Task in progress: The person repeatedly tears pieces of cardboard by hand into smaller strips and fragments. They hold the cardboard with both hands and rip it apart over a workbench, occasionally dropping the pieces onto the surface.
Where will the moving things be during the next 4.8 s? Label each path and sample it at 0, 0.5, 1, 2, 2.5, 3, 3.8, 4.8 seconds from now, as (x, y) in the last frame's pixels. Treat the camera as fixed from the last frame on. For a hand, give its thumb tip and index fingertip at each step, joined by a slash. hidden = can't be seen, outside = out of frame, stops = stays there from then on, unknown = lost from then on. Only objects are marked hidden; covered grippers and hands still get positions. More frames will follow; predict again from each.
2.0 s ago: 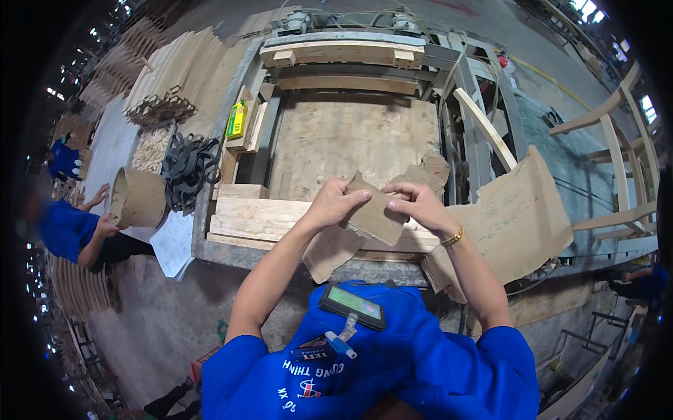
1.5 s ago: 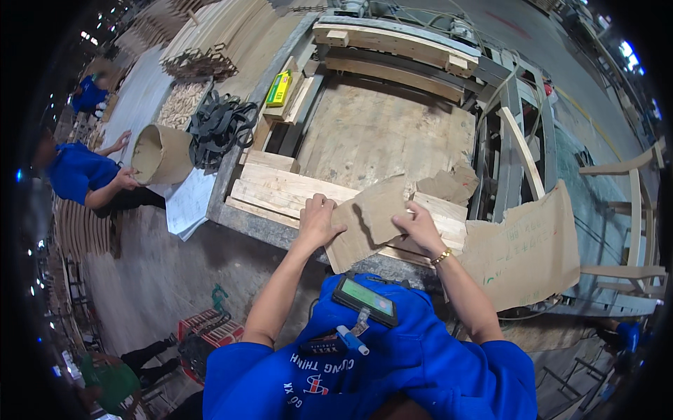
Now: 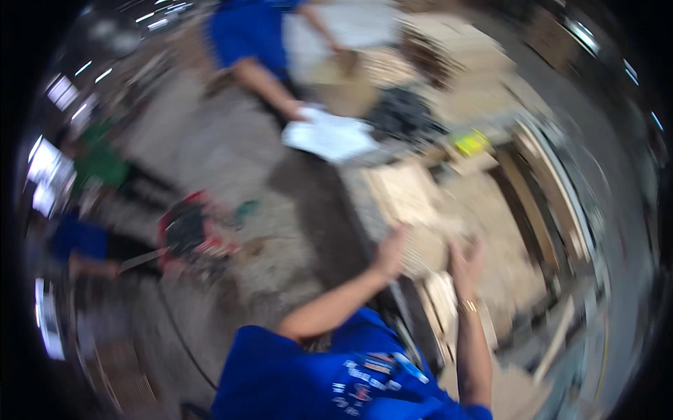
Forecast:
cardboard strip with green handwriting: (509, 375) (509, 375) (509, 375) (505, 383) (498, 384) (466, 327) (423, 242) (459, 283)
small torn cardboard pieces: (426, 250) (439, 288) (448, 321) (484, 307) stops
left hand: (378, 217)/(378, 217) (422, 269)/(418, 271) (409, 279)/(414, 279) (449, 363)/(469, 347) (439, 368)/(457, 350) (375, 205)/(392, 207) (479, 325)/(477, 319) (493, 273)/(488, 271)
right hand: (435, 226)/(445, 220) (471, 302)/(477, 297) (481, 317)/(500, 307) (445, 409)/(444, 413) (442, 387)/(446, 396) (476, 370)/(489, 366) (470, 336)/(472, 331) (488, 290)/(486, 291)

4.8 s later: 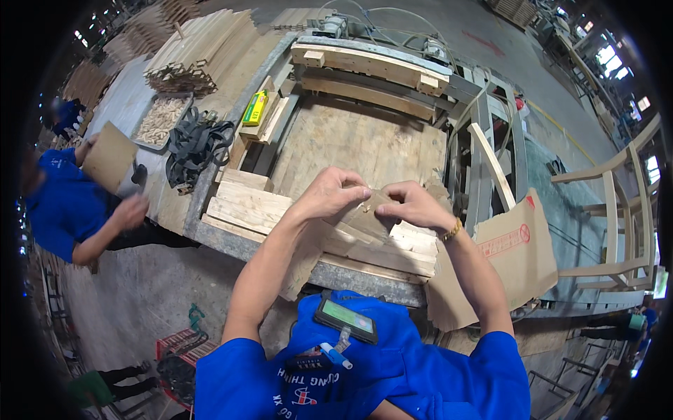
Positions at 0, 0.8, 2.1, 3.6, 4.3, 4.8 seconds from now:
cardboard strip with green handwriting: (336, 233) (263, 255) (305, 255) (295, 225) (321, 240) (320, 235)
left hand: (367, 192)/(365, 193) (248, 241)/(252, 238) (316, 217)/(306, 220) (343, 193)/(343, 200) (375, 246)/(366, 243) (357, 193)/(353, 198)
right hand: (378, 209)/(381, 210) (284, 239)/(277, 235) (325, 237)/(348, 224) (416, 278)/(413, 274) (390, 260)/(382, 240) (415, 251)/(417, 250)

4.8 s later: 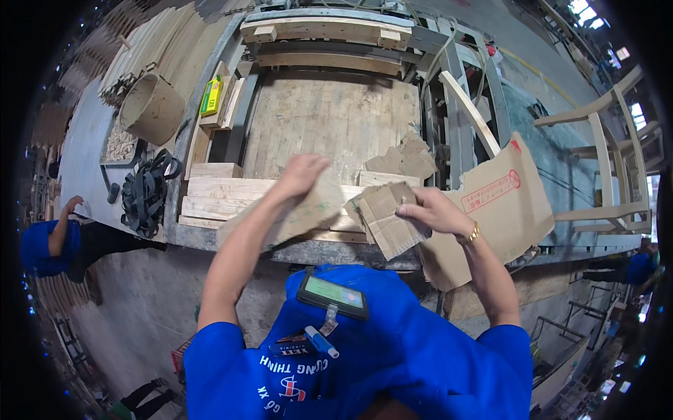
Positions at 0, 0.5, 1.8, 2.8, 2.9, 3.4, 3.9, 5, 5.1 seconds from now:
large cardboard sheet with red print: (500, 208) (500, 208) (500, 208) (500, 208) (500, 208) (500, 208) (500, 208) (515, 227) (523, 222)
cardboard strip with green handwriting: (294, 215) (299, 233) (296, 233) (299, 203) (301, 201) (384, 135) (417, 116) hidden hidden
left hand: (325, 163)/(323, 168) (331, 233)/(320, 205) (301, 220)/(291, 207) (266, 174)/(275, 175) (268, 174)/(277, 174) (270, 190)/(277, 190) (279, 198)/(279, 200) (451, 189)/(449, 187) (454, 178)/(455, 173)
right hand: (398, 214)/(400, 211) (362, 216)/(364, 202) (326, 218)/(327, 204) (358, 199)/(355, 188) (353, 197)/(351, 186) (390, 132)/(386, 130) (406, 121)/(406, 127) (470, 272)/(474, 266) (487, 269)/(491, 266)

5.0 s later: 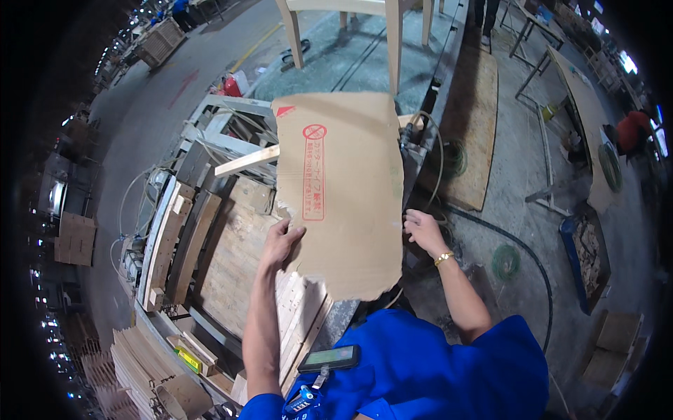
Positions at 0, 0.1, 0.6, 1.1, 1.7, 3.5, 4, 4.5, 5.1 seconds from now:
large cardboard sheet with red print: (342, 189) (325, 193) (273, 160) (241, 193) (169, 73) (134, 412) outside outside (108, 265)
narrow cardboard strip with green lettering: hidden hidden hidden hidden hidden (126, 266) (277, 173) (340, 142) (248, 375)
left hand: (300, 231)/(301, 227) (280, 236)/(281, 228) (181, 291)/(188, 268) (142, 288)/(135, 273) (95, 145)/(97, 124) unknown
right hand: (404, 220)/(403, 208) (406, 202)/(409, 190) (424, 110)/(384, 100) (358, 153)/(342, 144) (142, 197)/(116, 169) (261, 191)/(247, 184) (374, 81)/(381, 82) (351, 211)/(353, 209) (55, 260)/(50, 255)

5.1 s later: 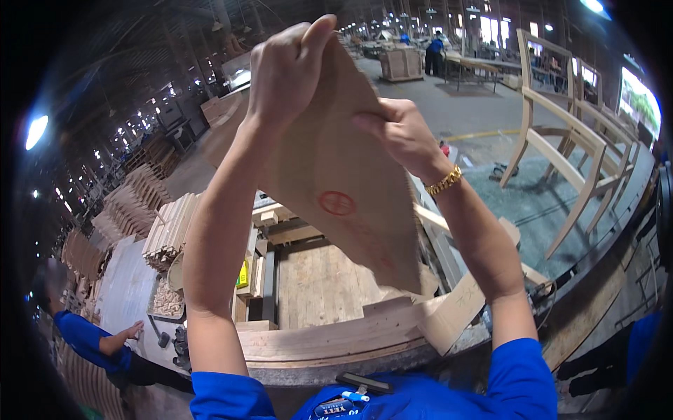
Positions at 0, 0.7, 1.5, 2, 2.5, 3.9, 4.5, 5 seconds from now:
large cardboard sheet with red print: (342, 168) (297, 174) (153, 188) (170, 222) (333, 190) (333, 192) (348, 185) (307, 123)
cardboard strip marked SW: hidden hidden (495, 138) (476, 278) (463, 296) stops
left hand: (317, 24)/(307, 44) (316, 54)/(285, 76) (78, 180)/(81, 186) (119, 168)/(126, 170) (348, 72)/(322, 91) (328, 61)/(308, 79) (306, 76)/(303, 68) (315, 79)/(311, 87)
right hand: (358, 121)/(347, 111) (320, 104)/(349, 89) (534, 238)/(528, 223) (440, 320)/(447, 313) (359, 156)/(350, 147) (367, 136)/(364, 124) (361, 154)/(362, 148) (370, 198)/(380, 196)

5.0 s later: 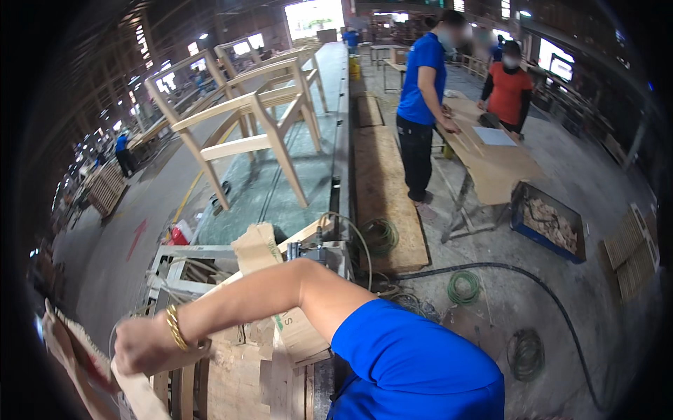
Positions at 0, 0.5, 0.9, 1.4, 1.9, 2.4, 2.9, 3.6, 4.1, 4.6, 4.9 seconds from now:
large cardboard sheet with red print: (84, 346) (127, 368) (162, 379) (217, 396) (267, 415) outside outside (286, 414) (312, 415) (311, 394) (319, 396)
torn brown cardboard strip: (147, 383) (264, 260) (269, 247) (263, 272) stops
left hand: (56, 309)/(61, 316) (105, 383)/(111, 378) (150, 396)/(151, 394) (201, 414)/(197, 411) outside outside outside (270, 411)/(266, 411) (294, 414)/(304, 419) (277, 398)/(290, 400) (283, 395)/(299, 401)
right hand: (142, 366)/(143, 358) (271, 256)/(259, 251) (260, 263)/(244, 257) (237, 352)/(210, 336) (271, 408)/(271, 384) outside/(268, 407) (226, 324)/(230, 315) (274, 409)/(273, 398) (309, 412)/(305, 392) (295, 407)/(301, 394) (305, 408)/(306, 396)

